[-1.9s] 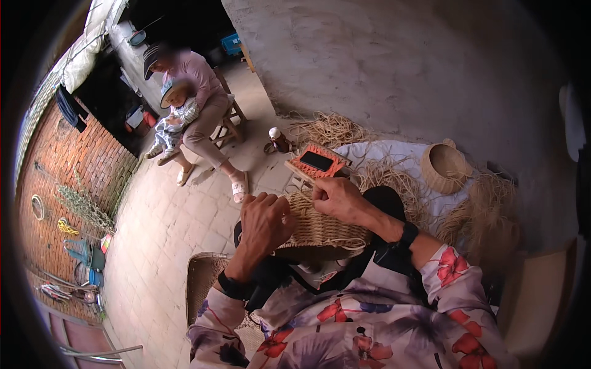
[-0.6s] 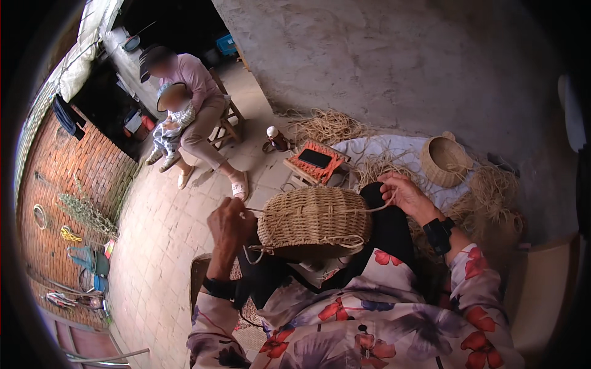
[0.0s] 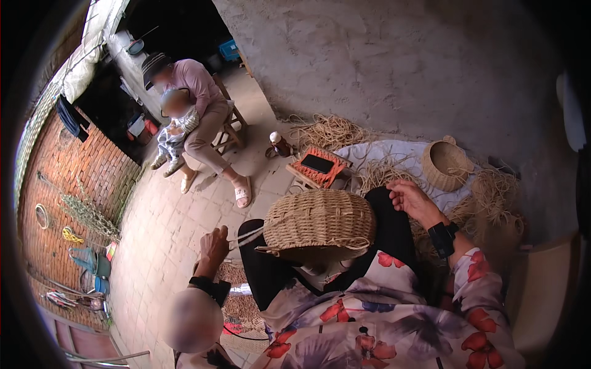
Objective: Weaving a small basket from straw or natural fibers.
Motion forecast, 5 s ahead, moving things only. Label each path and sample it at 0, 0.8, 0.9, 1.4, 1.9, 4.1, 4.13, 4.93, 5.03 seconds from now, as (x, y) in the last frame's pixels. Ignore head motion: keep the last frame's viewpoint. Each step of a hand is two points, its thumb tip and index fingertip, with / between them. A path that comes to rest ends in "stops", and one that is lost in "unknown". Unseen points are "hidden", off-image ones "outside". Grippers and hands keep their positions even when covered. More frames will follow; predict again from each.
small woven straw basket: (319, 224) (318, 225) (316, 224) (310, 222) (299, 226) (311, 225) stops
twisted straw cord: (248, 237) (240, 249) (240, 249) (240, 249) (240, 249) (345, 228) (344, 228) (292, 253) (292, 250)
left hand: (221, 239)/(222, 236) (212, 249)/(218, 260) (261, 262)/(270, 269) (294, 236)/(303, 225) (320, 242)/(325, 231) (311, 231)/(318, 220) (311, 231)/(318, 221) (309, 223)/(322, 215) (310, 221)/(323, 214)
right hand: (395, 187)/(390, 188) (360, 197)/(356, 195) (341, 209)/(336, 206) (340, 214)/(340, 206) (324, 222)/(318, 215) (321, 208)/(321, 204) (320, 208)/(320, 204) (316, 206)/(317, 199) (317, 206)/(317, 199)

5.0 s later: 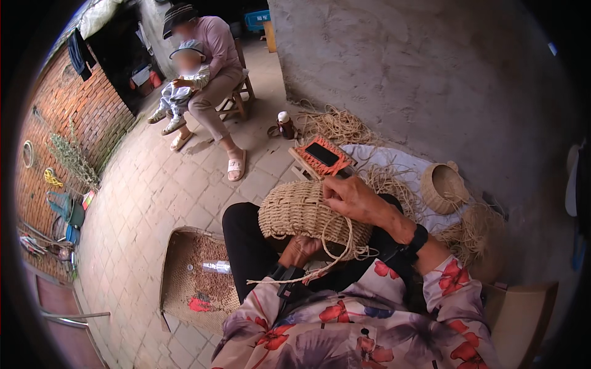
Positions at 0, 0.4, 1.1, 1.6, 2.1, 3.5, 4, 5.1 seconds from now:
small woven straw basket: (310, 216) (308, 216) (311, 214) (321, 206) (321, 215) (320, 220) (309, 224) (305, 216)
twisted straw cord: (342, 256) (319, 281) (331, 295) (331, 298) (257, 213) (277, 194) (261, 209) (454, 198)
left hand: (312, 214)/(326, 210) (321, 222)/(333, 216) (328, 210)/(347, 208) (347, 203)/(364, 201) (342, 233)/(352, 235) (224, 167)/(224, 175) (247, 183)/(246, 190) (284, 224)/(296, 213)
right hand: (330, 202)/(332, 195) (336, 212)/(337, 208) (340, 203)/(346, 199) (355, 194)/(357, 192) (322, 131)/(323, 131) (341, 198)/(341, 193) (331, 203)/(332, 201) (482, 144)/(476, 138)

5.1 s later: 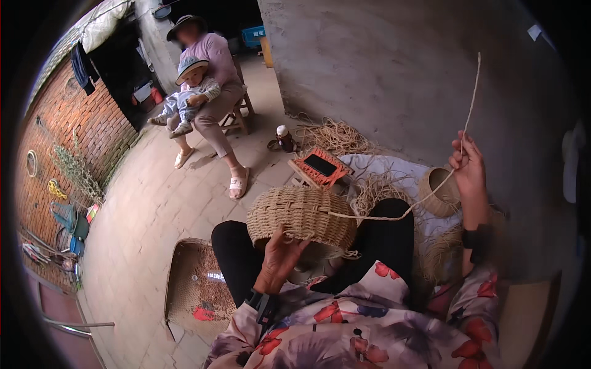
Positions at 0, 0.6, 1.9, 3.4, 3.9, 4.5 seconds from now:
twisted straw cord: (437, 188) (395, 252) (363, 274) (357, 270) (357, 272) (352, 258)
left hand: (281, 228)/(293, 217) (277, 239)/(300, 231) (318, 257)/(317, 240) (329, 233)/(335, 223) (322, 249)/(326, 236) (310, 233)/(322, 225)
right hand: (468, 138)/(462, 133) (379, 210)/(375, 209) (348, 241)/(350, 234) (344, 236)/(345, 232) (342, 241)/(345, 237) (347, 217)/(349, 219)

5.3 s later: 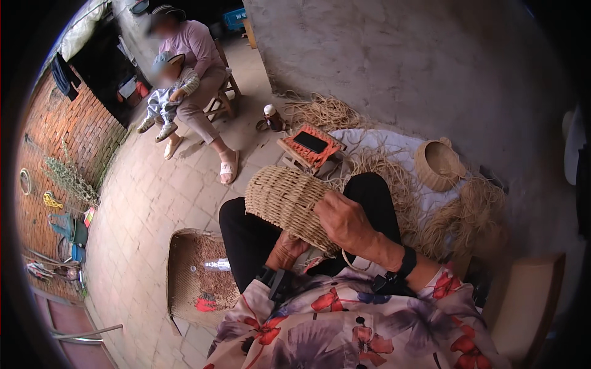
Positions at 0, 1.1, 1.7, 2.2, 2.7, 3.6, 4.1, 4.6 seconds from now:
small woven straw basket: (292, 207) (295, 206) (292, 205) (290, 205) (303, 201) (323, 208) stops
twisted straw cord: (347, 261) (345, 254) (342, 251) (343, 248) (326, 266) (377, 118) (328, 216) (342, 212)
left hand: (301, 225)/(312, 209) (296, 205)/(308, 200) (292, 207)/(307, 203) (290, 211)/(303, 198) (312, 211)/(318, 196) (312, 206)/(321, 197) (312, 210)/(323, 202) (313, 196)/(326, 192)
right hand: (323, 213)/(323, 211) (310, 197)/(313, 191) (311, 205)/(301, 202) (317, 210)/(311, 205) (330, 230)/(328, 226) (400, 58)/(405, 55) (341, 211)/(334, 203) (343, 210)/(340, 205)

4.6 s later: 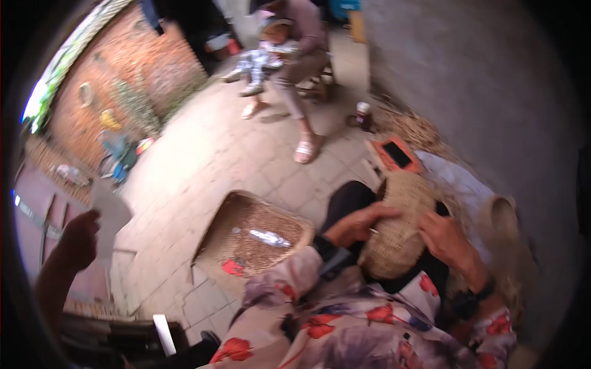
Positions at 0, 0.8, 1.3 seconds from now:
small woven straw basket: (399, 224) (385, 185) (376, 219)
twisted straw cord: (420, 235) (442, 206) (467, 196)
left hand: (398, 210)/(408, 210) (403, 176)/(419, 173) (368, 212)/(389, 208)
right hand: (422, 234)/(421, 228) (443, 186)/(449, 188) (508, 160)/(503, 148)

